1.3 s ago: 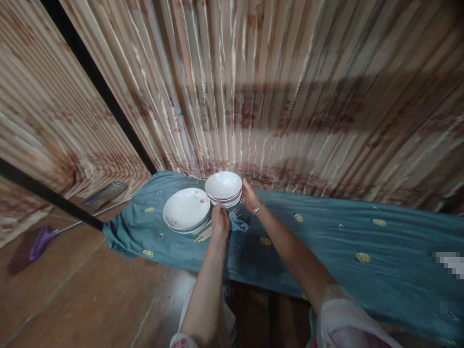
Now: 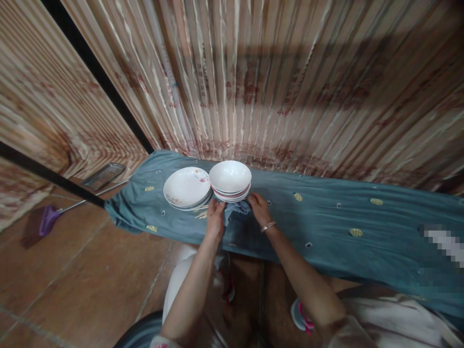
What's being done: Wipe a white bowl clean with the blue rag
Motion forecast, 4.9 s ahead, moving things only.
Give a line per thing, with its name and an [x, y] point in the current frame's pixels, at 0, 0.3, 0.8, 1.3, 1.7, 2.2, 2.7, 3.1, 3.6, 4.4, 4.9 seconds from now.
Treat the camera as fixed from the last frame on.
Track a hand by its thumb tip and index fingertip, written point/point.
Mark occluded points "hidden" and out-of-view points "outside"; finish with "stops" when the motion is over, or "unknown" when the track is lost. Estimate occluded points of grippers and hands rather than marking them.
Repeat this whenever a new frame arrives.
white bowl with floral pattern: [231, 177] [231, 177] [231, 177] [231, 174] [232, 175] [245, 177] [282, 195] [280, 202] [269, 197] [293, 207] [288, 210]
blue rag: [238, 209] [245, 213] [275, 231] [276, 234] [276, 234] [276, 234] [276, 234] [276, 234] [268, 234] [286, 211] [294, 213]
right hand: [246, 193]/[244, 193] [256, 212]/[257, 211] [288, 216]/[290, 207] [282, 221]/[284, 210] [271, 210]/[268, 202] [254, 184]/[254, 187] [298, 213]/[292, 208] [300, 213]/[290, 209] [278, 231]/[275, 220] [292, 222]/[284, 213] [290, 228]/[286, 225]

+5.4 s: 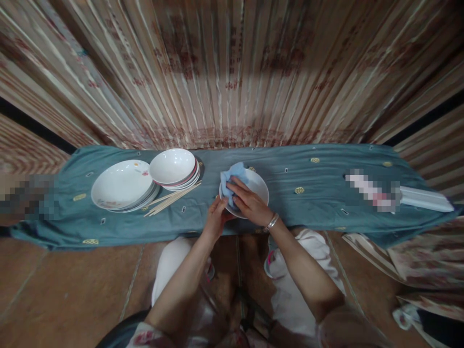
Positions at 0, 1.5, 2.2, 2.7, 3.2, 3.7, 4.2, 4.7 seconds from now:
white bowl with floral pattern: [244, 192] [246, 180] [238, 176] [241, 179] [242, 180] [245, 179] [240, 177] [238, 178]
blue rag: [233, 180] [242, 170] [234, 181] [250, 169] [249, 161] [232, 165] [231, 178] [239, 177]
left hand: [228, 198]/[230, 194] [237, 188]/[233, 182] [226, 180]/[225, 179] [232, 183]/[231, 178] [231, 183]/[232, 178] [229, 182]/[232, 181] [226, 182]/[228, 179] [226, 183]/[225, 176]
right hand: [235, 198]/[225, 185] [240, 189]/[230, 177] [240, 195]/[231, 197] [249, 182]/[244, 185] [243, 179]/[238, 167] [232, 183]/[223, 170] [232, 192]/[225, 190] [243, 192]/[239, 194]

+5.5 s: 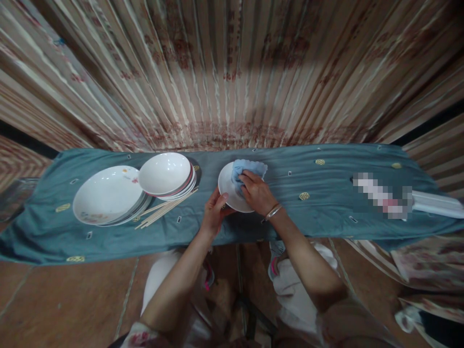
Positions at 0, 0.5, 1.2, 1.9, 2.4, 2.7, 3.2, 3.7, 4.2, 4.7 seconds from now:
blue rag: [247, 172] [231, 176] [230, 197] [246, 175] [251, 166] [240, 170] [232, 189] [238, 192] [247, 191] [249, 193]
left hand: [228, 194]/[228, 185] [226, 193]/[227, 184] [222, 191]/[223, 185] [224, 191]/[222, 183] [227, 193]/[228, 184] [227, 194]/[229, 185] [225, 193]/[228, 188] [223, 193]/[224, 188] [226, 194]/[225, 186] [237, 207]/[240, 191]
right hand: [243, 186]/[235, 178] [230, 194]/[219, 182] [232, 203]/[222, 199] [247, 191]/[241, 192] [249, 181]/[239, 172] [241, 183]/[230, 171] [232, 198]/[221, 193] [243, 212]/[235, 206] [248, 203]/[243, 207] [251, 204]/[249, 208]

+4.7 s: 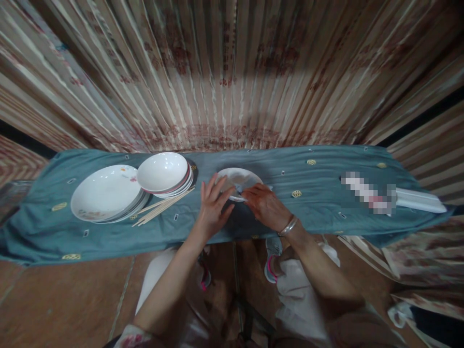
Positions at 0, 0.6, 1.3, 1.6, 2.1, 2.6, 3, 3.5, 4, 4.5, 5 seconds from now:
white bowl with floral pattern: [239, 183] [231, 192] [228, 195] [229, 194] [230, 190] [226, 183] [222, 181] [219, 180] [223, 187] [231, 192] [231, 189]
blue rag: [243, 190] [241, 183] [230, 177] [228, 176] [241, 170] [239, 202] [230, 205] [232, 196] [229, 178] [242, 177] [251, 183]
left hand: [232, 203]/[235, 188] [238, 203]/[236, 203] [231, 195]/[226, 192] [231, 195]/[226, 193] [226, 191]/[221, 189] [223, 185]/[216, 184] [222, 185]/[216, 184] [219, 183]/[213, 182] [223, 186]/[219, 186] [229, 192]/[225, 190] [225, 189]/[221, 188]
right hand: [245, 201]/[243, 204] [245, 197]/[241, 192] [233, 197]/[223, 186] [239, 189]/[229, 174] [250, 176]/[243, 169] [242, 184]/[232, 184] [238, 191]/[234, 195] [232, 210]/[224, 193] [229, 205]/[221, 187] [247, 176]/[237, 166] [249, 173]/[238, 172]

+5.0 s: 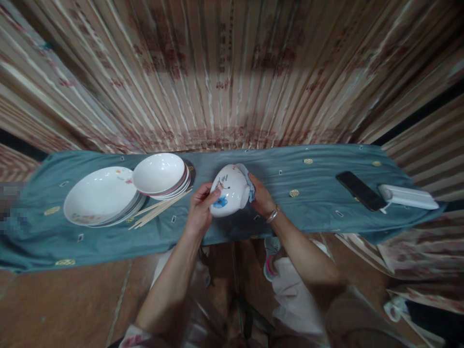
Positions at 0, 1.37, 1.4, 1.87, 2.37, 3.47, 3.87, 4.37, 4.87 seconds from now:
white bowl with floral pattern: [229, 190] [219, 189] [219, 189] [219, 183] [216, 177] [225, 196] [214, 189] [214, 188] [211, 188]
blue rag: [249, 184] [240, 202] [240, 202] [226, 206] [228, 206] [239, 177] [239, 188] [236, 176] [232, 182]
left hand: [223, 190]/[219, 189] [212, 186]/[216, 187] [212, 186]/[216, 187] [214, 187]/[219, 186] [212, 186]/[217, 184] [216, 192]/[222, 192] [204, 185]/[209, 183] stops
right hand: [247, 173]/[236, 173] [234, 189]/[229, 188] [233, 189]/[228, 188] [229, 197]/[222, 196] [235, 190]/[236, 203] [239, 174]/[230, 174] [240, 178]/[231, 185] [233, 190]/[230, 176] [233, 192]/[226, 179]

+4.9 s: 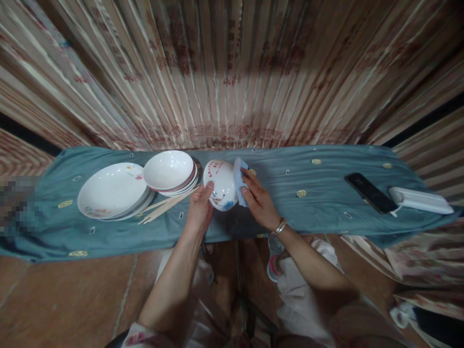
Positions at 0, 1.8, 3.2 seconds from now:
white bowl with floral pattern: [220, 185] [221, 183] [237, 200]
blue rag: [241, 180] [237, 200] [238, 169]
left hand: [216, 182]/[219, 180] [216, 183]/[221, 181] [228, 199]/[233, 205]
right hand: [243, 189]/[235, 177] [241, 191]/[232, 193] [238, 166]/[234, 173]

